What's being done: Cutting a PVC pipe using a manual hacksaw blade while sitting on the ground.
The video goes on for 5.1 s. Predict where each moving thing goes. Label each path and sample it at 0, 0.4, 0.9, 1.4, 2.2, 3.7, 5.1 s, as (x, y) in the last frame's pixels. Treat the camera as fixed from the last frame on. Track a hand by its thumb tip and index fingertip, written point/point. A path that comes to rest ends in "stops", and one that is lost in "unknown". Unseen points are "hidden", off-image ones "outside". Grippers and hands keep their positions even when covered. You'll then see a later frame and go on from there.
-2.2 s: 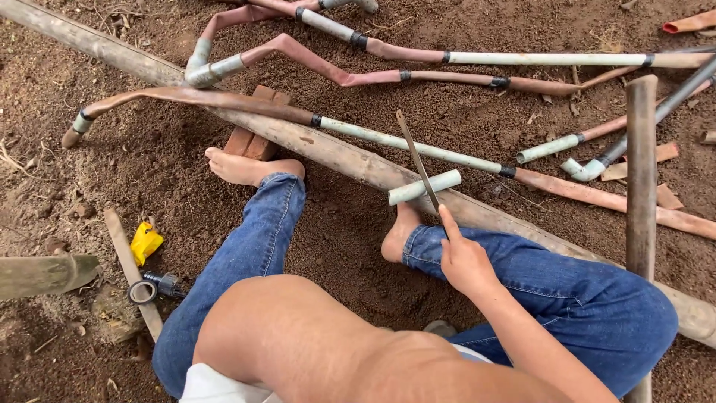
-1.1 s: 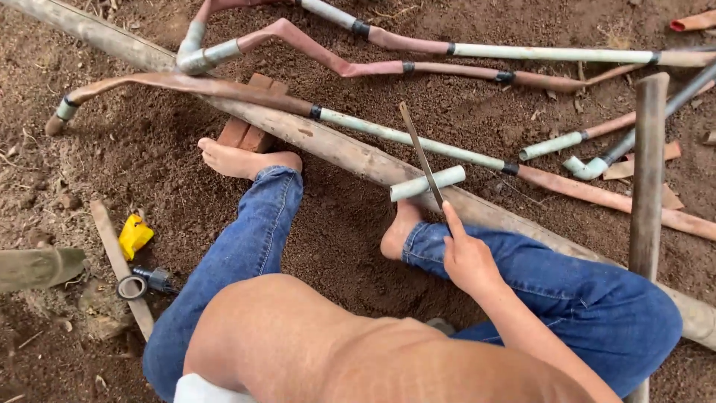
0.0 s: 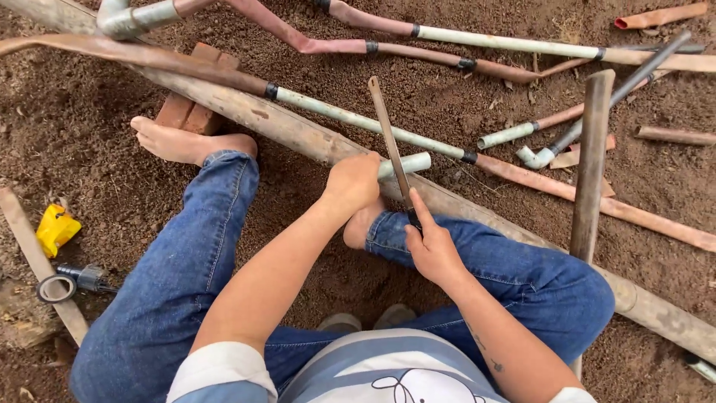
hacksaw blade: (392, 146) (386, 143) (381, 152) (381, 147) (389, 166) (390, 167) (385, 136)
short pale blue PVC pipe: (396, 167) (390, 165) (382, 170) (388, 172) (388, 169) (390, 172) (395, 169)
left hand: (368, 177)/(369, 169) (367, 178)/(365, 164) (361, 182)/(360, 174) (363, 181)/(360, 178) (363, 180)/(357, 177) (364, 175)/(360, 180) (368, 175)/(364, 176)
right hand: (412, 227)/(412, 190) (413, 225)/(411, 186) (409, 231)/(406, 195) (409, 229)/(404, 197) (419, 249)/(415, 215) (417, 253)/(415, 219) (410, 219)/(408, 185)

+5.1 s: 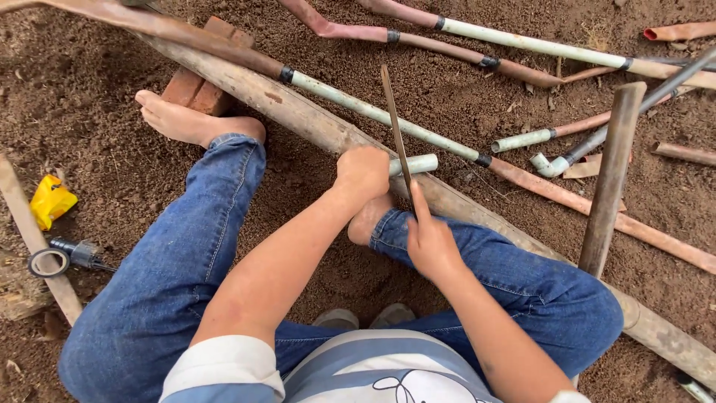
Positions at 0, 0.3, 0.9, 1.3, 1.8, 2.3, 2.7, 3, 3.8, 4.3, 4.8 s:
hacksaw blade: (397, 132) (396, 130) (399, 122) (402, 150) (403, 150) (405, 150) (404, 150) (405, 151) (407, 156) (397, 141) (396, 136)
right hand: (417, 219)/(417, 184) (418, 212)/(420, 178) (410, 211)/(410, 171) (419, 241)/(426, 199) (418, 245)/(425, 203) (418, 245)/(425, 203) (419, 245)/(426, 203) (419, 245)/(427, 203) (424, 250)/(430, 208) (415, 222)/(412, 184) (413, 213)/(411, 177)

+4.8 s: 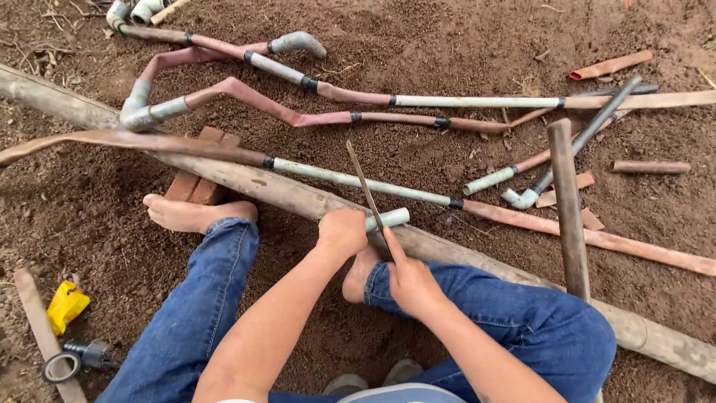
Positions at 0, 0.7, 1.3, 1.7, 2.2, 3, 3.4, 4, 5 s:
hacksaw blade: (367, 195) (379, 216) (371, 199) (374, 205) (368, 206) (375, 214) (377, 214) (369, 199) (376, 202)
right hand: (395, 261)/(388, 228) (412, 302)/(409, 261) (398, 276)/(396, 235) (404, 286)/(400, 246) (402, 276)/(396, 242) (409, 294)/(402, 259) (411, 296)/(404, 260) (399, 268)/(392, 236) (402, 278)/(403, 237)

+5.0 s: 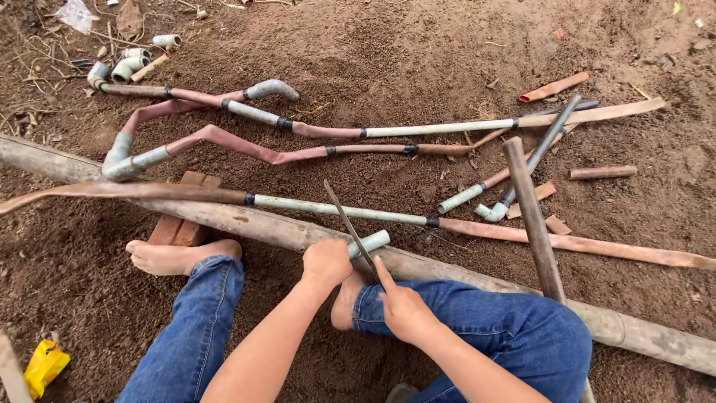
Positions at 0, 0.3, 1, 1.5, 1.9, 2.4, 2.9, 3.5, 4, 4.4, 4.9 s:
hacksaw blade: (350, 227) (354, 235) (355, 236) (358, 236) (355, 230) (355, 230) (353, 227) (354, 235) (358, 242) (353, 236) (358, 243)
right hand: (384, 298)/(381, 258) (391, 313)/(386, 275) (392, 313)/(388, 273) (385, 309)/(381, 269) (389, 302)/(382, 263) (387, 301)/(381, 263) (384, 297)/(378, 258) (391, 317)/(385, 276) (394, 322)/(388, 281) (392, 318)/(384, 276) (397, 322)/(389, 282)

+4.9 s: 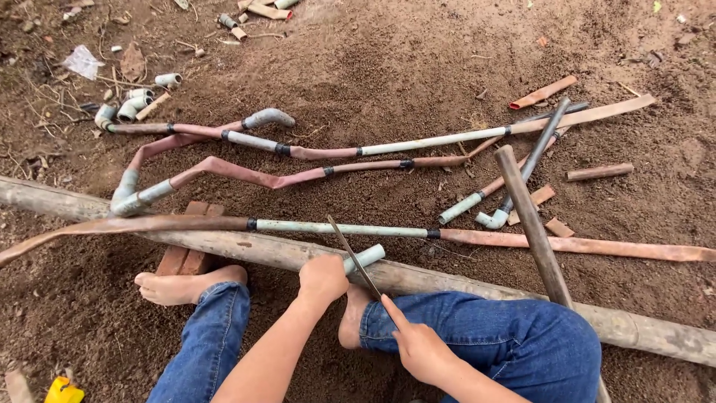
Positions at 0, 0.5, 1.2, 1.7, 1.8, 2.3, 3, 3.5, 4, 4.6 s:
hacksaw blade: (355, 259) (357, 260) (347, 244) (347, 245) (354, 253) (351, 245) (347, 250) (348, 249) (348, 247) (351, 254)
right hand: (398, 336)/(388, 295) (397, 335)/(388, 294) (385, 313)/(376, 274) (384, 313)/(375, 274) (395, 330)/(387, 288) (388, 318)/(380, 277) (390, 314)/(380, 276) (389, 316)/(381, 277) (383, 322)/(378, 273) (386, 337)/(384, 287)

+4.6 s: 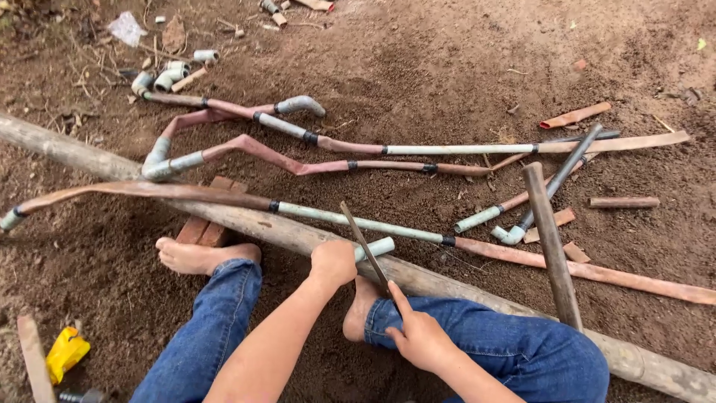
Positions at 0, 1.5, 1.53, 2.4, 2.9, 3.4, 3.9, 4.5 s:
hacksaw blade: (365, 245) (367, 248) (369, 251) (361, 236) (364, 242) (359, 238) (363, 228) (362, 239)
left hand: (346, 264)/(340, 262) (346, 269)/(341, 265) (346, 268)/(341, 265) (349, 271)/(343, 267) (350, 274)/(344, 272) (358, 275)/(350, 266) (349, 272)/(343, 254) (343, 266)/(338, 256)
right hand: (392, 331)/(395, 281) (391, 335)/(394, 281) (394, 339)/(397, 285) (389, 315)/(388, 266) (390, 322)/(389, 272) (388, 309)/(386, 268) (393, 301)/(394, 262) (401, 305)/(393, 273)

